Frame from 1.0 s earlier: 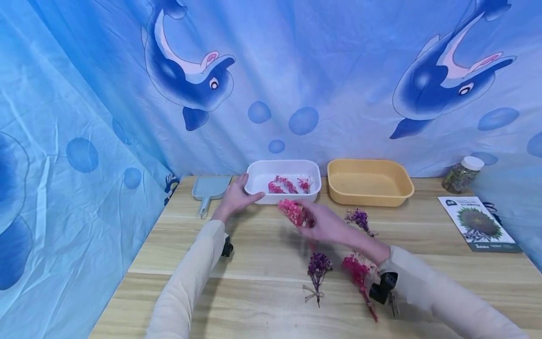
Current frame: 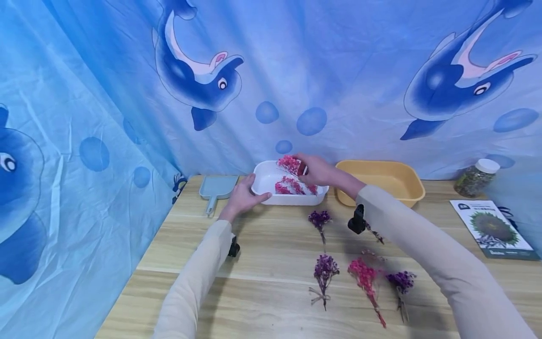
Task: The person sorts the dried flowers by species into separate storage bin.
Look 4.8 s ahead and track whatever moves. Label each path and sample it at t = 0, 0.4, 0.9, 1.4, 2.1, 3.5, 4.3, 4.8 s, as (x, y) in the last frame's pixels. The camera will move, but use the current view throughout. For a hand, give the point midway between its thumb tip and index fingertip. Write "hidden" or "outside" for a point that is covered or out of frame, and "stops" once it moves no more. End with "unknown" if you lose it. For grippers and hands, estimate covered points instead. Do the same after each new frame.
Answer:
pink dried flower bunch: (290, 165) (289, 162) (285, 168) (282, 176) (291, 184) stops
right hand: (290, 168) (287, 165) (285, 171) (283, 172) (298, 169) (343, 216) (367, 260) (371, 271)

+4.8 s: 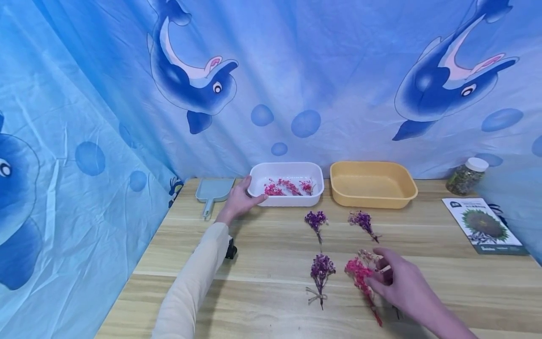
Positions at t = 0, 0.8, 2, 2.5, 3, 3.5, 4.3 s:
pink dried flower bunch with pale sprigs: (358, 272) (359, 272) (355, 264) (353, 249) (343, 222) (317, 191) (294, 173)
right hand: (366, 269) (359, 281) (359, 277) (356, 261) (346, 230) (321, 198) (293, 175)

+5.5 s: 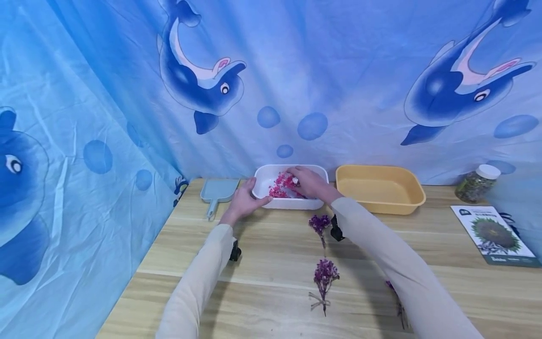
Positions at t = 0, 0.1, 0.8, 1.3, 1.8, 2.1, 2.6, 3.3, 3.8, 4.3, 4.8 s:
left hand: (257, 187) (257, 187) (257, 187) (258, 187) (258, 187) (257, 184) (282, 195) (310, 221) (313, 221) (319, 221) (320, 222)
right hand: (284, 180) (285, 180) (323, 172) (377, 176) (401, 186) (410, 189) (418, 189) (410, 191) stops

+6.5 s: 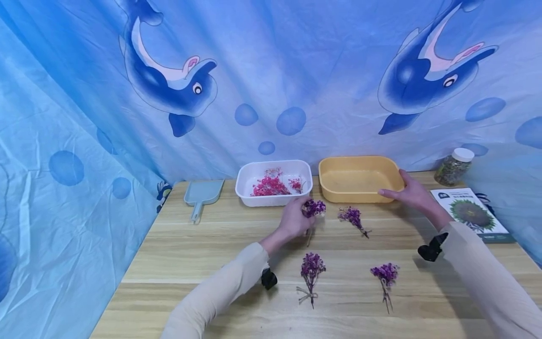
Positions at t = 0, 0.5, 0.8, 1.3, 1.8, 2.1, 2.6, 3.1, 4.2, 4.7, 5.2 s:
purple dried flower bunch: (314, 208) (324, 195) (332, 184) (341, 170) (351, 165) (353, 165) (357, 170) (354, 176) (354, 185) stops
left hand: (310, 209) (322, 196) (329, 185) (337, 170) (347, 163) (348, 164) (352, 169) (350, 171) (353, 186) (351, 207) (356, 211)

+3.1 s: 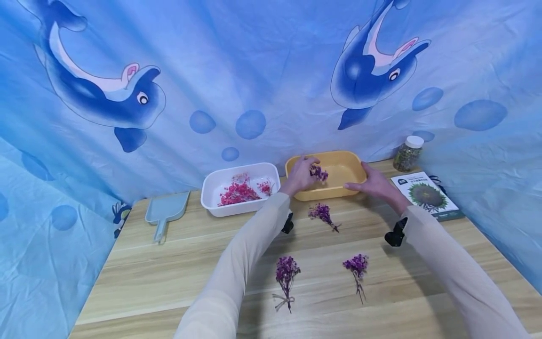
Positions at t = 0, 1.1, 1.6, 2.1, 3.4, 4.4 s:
left hand: (314, 169) (317, 184) (318, 205) (323, 208) (325, 216) (320, 205)

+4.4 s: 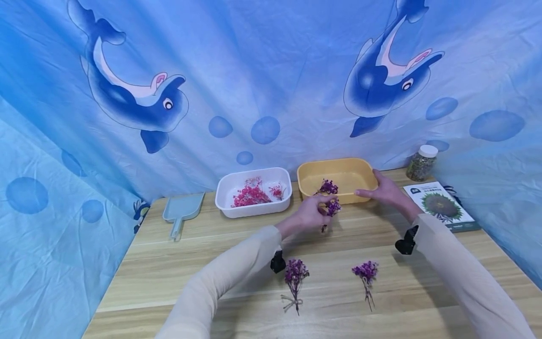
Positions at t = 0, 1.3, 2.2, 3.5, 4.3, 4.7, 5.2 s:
purple dried flower bunch: (331, 207) (332, 174) (335, 189) stops
left hand: (330, 209) (329, 175) (331, 177) (308, 206) (288, 249) (289, 263) (291, 271)

